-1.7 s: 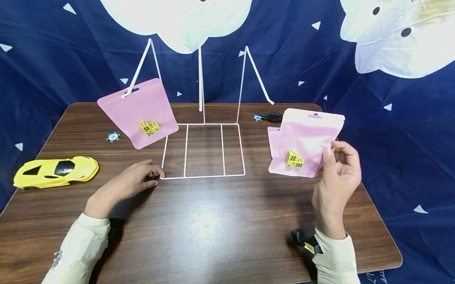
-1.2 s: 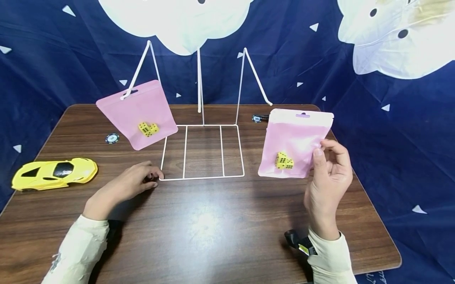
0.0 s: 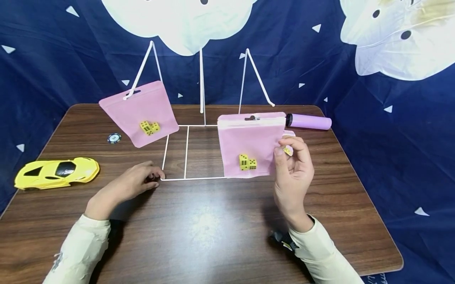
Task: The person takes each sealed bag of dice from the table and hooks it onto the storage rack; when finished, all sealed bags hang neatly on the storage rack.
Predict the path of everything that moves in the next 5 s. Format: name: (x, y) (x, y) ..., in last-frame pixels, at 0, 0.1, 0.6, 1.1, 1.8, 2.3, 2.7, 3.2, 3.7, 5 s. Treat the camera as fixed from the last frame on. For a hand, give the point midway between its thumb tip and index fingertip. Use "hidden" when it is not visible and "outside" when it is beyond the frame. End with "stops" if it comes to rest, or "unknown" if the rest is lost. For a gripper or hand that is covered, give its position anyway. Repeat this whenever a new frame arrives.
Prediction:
pink sealed bag of yellow dice: (251, 145) (247, 147) (235, 146) (219, 144) (207, 143) (206, 141) (202, 132) (203, 121) stops
right hand: (272, 144) (268, 144) (257, 143) (242, 141) (231, 139) (228, 136) (232, 133) (246, 140) (253, 143) (282, 139)

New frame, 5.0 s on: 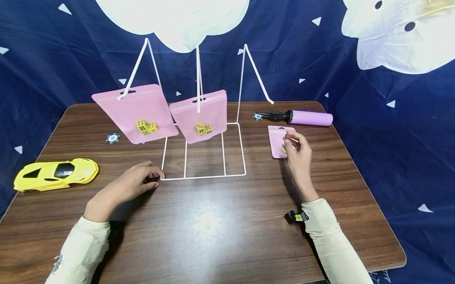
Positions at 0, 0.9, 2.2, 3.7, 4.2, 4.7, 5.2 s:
right hand: (282, 137) (307, 140) (299, 148) (296, 150) (296, 152) (300, 153) (302, 149)

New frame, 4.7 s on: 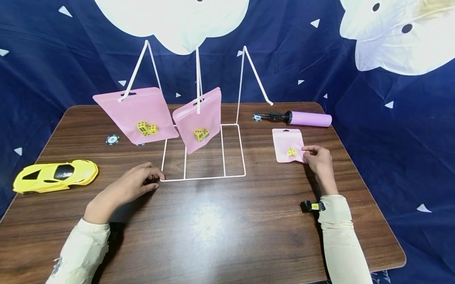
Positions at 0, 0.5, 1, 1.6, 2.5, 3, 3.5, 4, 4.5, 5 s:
pink sealed bag of yellow dice: (289, 146) (288, 144) (291, 140) (301, 128) (301, 125) (304, 124) (307, 124) (304, 126) (292, 129) (277, 132)
right hand: (299, 153) (301, 149) (303, 147) (312, 140) (312, 137) (314, 136) (316, 138) (315, 138) (305, 140) (291, 143)

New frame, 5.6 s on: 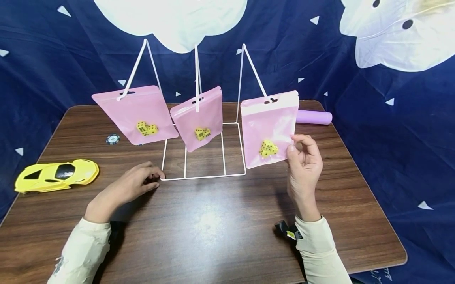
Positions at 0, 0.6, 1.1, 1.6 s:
pink sealed bag of yellow dice: (269, 129) (265, 128) (264, 120) (261, 119)

